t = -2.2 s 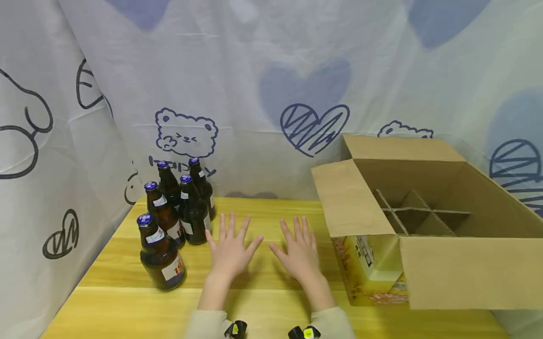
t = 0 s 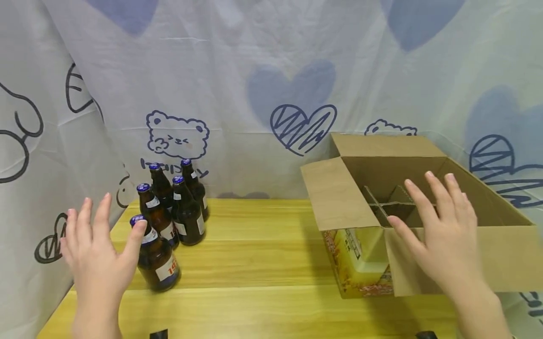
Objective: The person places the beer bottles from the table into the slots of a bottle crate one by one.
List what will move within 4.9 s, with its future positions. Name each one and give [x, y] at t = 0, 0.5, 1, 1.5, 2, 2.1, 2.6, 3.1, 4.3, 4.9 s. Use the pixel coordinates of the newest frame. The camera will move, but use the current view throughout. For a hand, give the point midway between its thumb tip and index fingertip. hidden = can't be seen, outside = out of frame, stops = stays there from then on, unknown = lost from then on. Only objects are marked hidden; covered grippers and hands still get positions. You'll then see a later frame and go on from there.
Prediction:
brown beer bottle with blue cap: [156, 257] [156, 257] [156, 257] [156, 257] [157, 253] [158, 253] [162, 252] [172, 245] [219, 230] [253, 183]
left hand: [131, 206] [143, 215] [152, 227] [155, 234] [154, 235] [154, 234] [156, 233] [159, 228] [202, 209] [230, 171]
right hand: [390, 199] [416, 221] [420, 226] [420, 227] [420, 227] [420, 228] [420, 226] [422, 225] [416, 231] [419, 230]

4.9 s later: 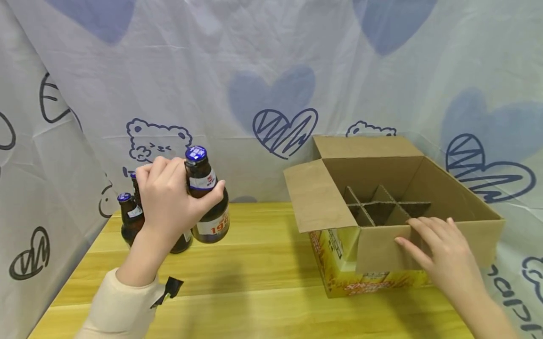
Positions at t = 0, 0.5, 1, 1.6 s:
brown beer bottle with blue cap: [206, 199] [237, 162] [287, 127] hidden
left hand: [207, 179] [242, 142] [295, 109] unknown

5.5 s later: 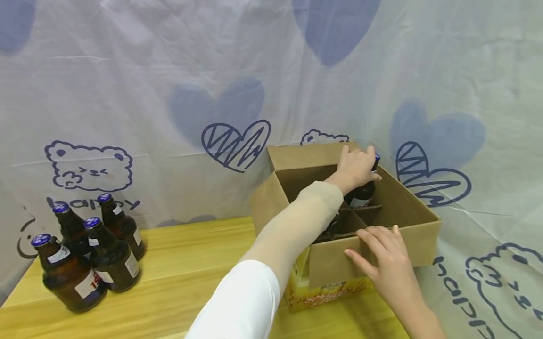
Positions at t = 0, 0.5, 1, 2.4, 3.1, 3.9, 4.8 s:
brown beer bottle with blue cap: [362, 186] [362, 190] [357, 197] stops
left hand: [368, 170] [367, 168] [360, 179] [383, 132] [367, 153] [225, 208] [114, 230]

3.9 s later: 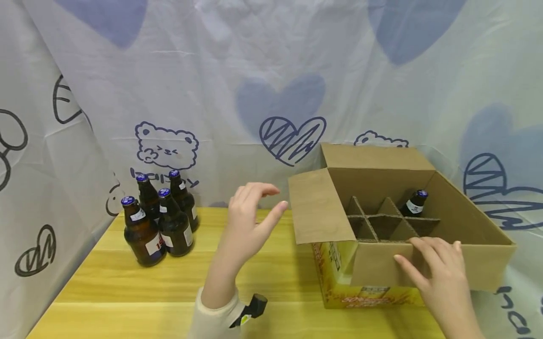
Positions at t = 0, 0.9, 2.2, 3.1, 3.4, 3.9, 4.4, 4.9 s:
dark beer bottle with blue cap: [174, 226] [174, 226] [174, 226] [173, 223] [173, 224] [175, 223] [182, 218] [195, 210]
left hand: [282, 196] [182, 204] [175, 208] [174, 203] [174, 202] [175, 202] [184, 199] [201, 186]
right hand: [395, 247] [393, 247] [437, 249] stops

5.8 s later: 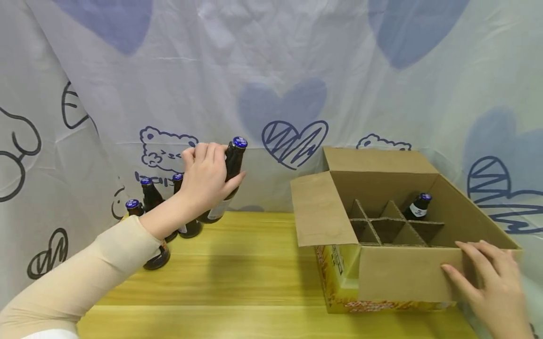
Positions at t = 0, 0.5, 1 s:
dark beer bottle with blue cap: [221, 184] [251, 158] [289, 137]
left hand: [236, 162] [269, 136] [308, 117]

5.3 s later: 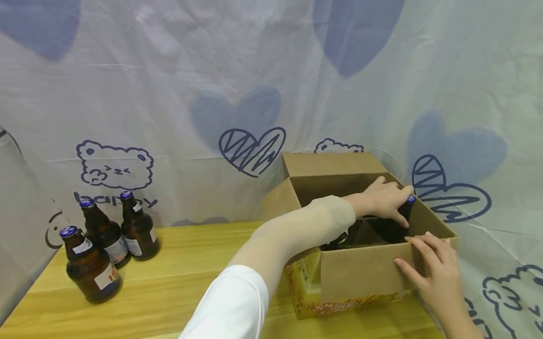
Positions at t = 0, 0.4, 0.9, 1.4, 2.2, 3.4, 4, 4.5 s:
left hand: [400, 211] [394, 211] [391, 215] [402, 183] [388, 145] [238, 212] [155, 227] [98, 247]

